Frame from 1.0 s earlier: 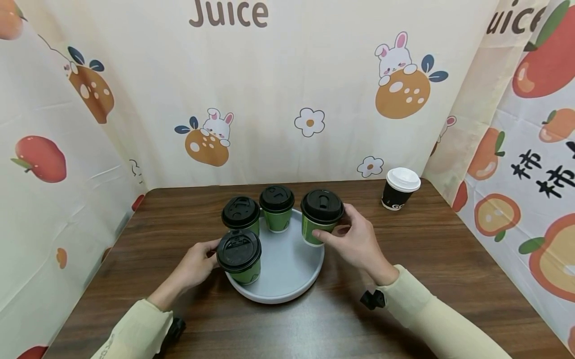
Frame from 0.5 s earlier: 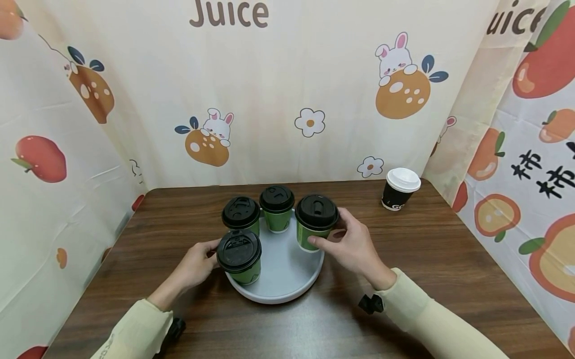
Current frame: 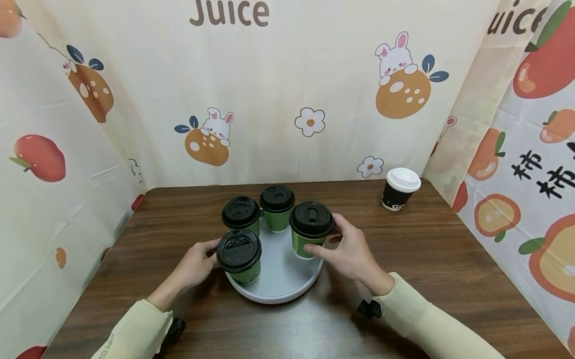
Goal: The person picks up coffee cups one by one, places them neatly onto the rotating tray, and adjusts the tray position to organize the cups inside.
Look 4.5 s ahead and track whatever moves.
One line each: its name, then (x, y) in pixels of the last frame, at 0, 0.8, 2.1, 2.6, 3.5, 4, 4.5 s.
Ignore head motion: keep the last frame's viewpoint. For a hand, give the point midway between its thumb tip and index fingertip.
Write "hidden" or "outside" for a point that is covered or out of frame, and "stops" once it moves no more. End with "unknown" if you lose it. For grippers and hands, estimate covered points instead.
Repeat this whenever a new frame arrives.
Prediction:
green coffee cup with black lid: (310, 229) (301, 241) (289, 254) (285, 261) stops
right hand: (312, 234) (302, 246) (291, 262) (288, 268) (289, 271) (289, 273) (299, 266)

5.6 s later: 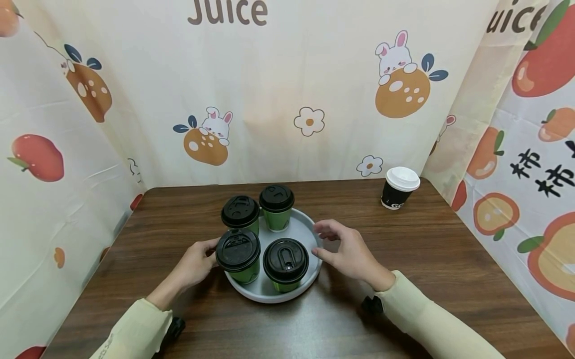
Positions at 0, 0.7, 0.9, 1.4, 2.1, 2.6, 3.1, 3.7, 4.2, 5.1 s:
green coffee cup with black lid: (286, 265) (286, 265) (286, 265) (286, 265) (286, 265) (286, 265) (286, 265) (282, 266) (279, 267) (272, 268)
right hand: (314, 242) (316, 230) (316, 227) (317, 223) (314, 224) (312, 225) (312, 226) (313, 228) (315, 231) (318, 238)

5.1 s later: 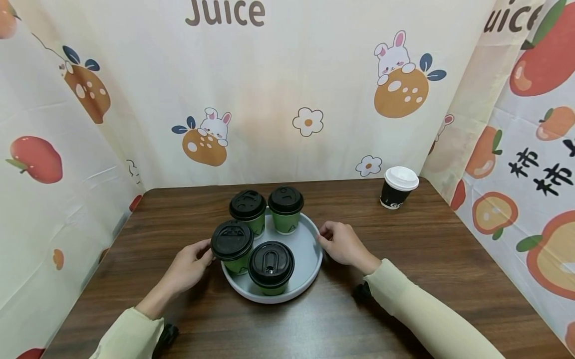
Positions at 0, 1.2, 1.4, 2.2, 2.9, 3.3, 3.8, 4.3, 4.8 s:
green coffee cup with black lid: (271, 268) (263, 268) (262, 268) (256, 267) (251, 265) (250, 264) (246, 263) stops
green coffee cup with black lid: (234, 248) (232, 241) (232, 240) (233, 235) (234, 230) (235, 228) (237, 226) stops
green coffee cup with black lid: (249, 212) (255, 210) (256, 210) (259, 208) (264, 208) (266, 208) (268, 208) stops
green coffee cup with black lid: (286, 209) (291, 212) (292, 212) (296, 214) (299, 217) (300, 218) (301, 220) stops
right hand: (317, 238) (321, 248) (321, 250) (321, 256) (321, 261) (321, 264) (319, 269) (318, 270) (321, 266)

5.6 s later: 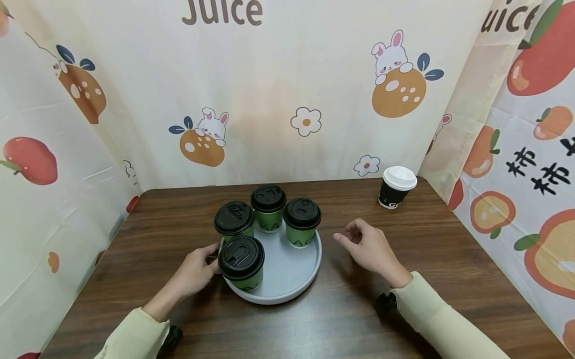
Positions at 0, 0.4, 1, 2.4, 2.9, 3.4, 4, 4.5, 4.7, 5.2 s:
right hand: (342, 236) (356, 220) (375, 208) (402, 194) (405, 190) (406, 188) (404, 187) stops

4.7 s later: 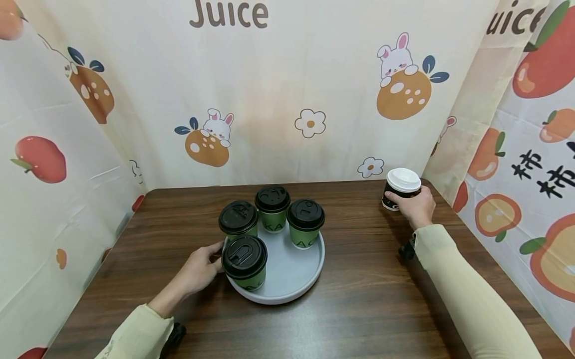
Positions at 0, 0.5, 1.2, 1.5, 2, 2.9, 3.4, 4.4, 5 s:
black coffee cup with white lid: (401, 189) (400, 190) (401, 190) (401, 190) (399, 193) (395, 196) (393, 198) (386, 203) (382, 207)
right hand: (406, 190) (404, 190) (406, 191) (405, 190) (403, 192) (398, 196) (396, 198) (389, 205) (384, 210)

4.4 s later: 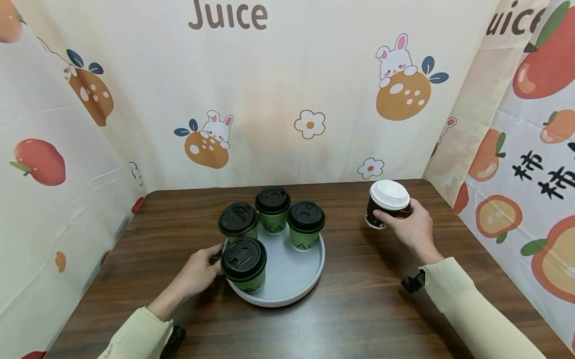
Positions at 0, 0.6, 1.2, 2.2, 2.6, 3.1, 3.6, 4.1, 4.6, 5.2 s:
black coffee cup with white lid: (386, 204) (382, 208) (376, 212) (367, 220) (362, 224) (357, 228) (349, 233) (342, 238) (335, 243) (326, 247)
right hand: (389, 206) (384, 211) (378, 216) (369, 225) (363, 229) (358, 234) (350, 240) (343, 245) (337, 249) (327, 254)

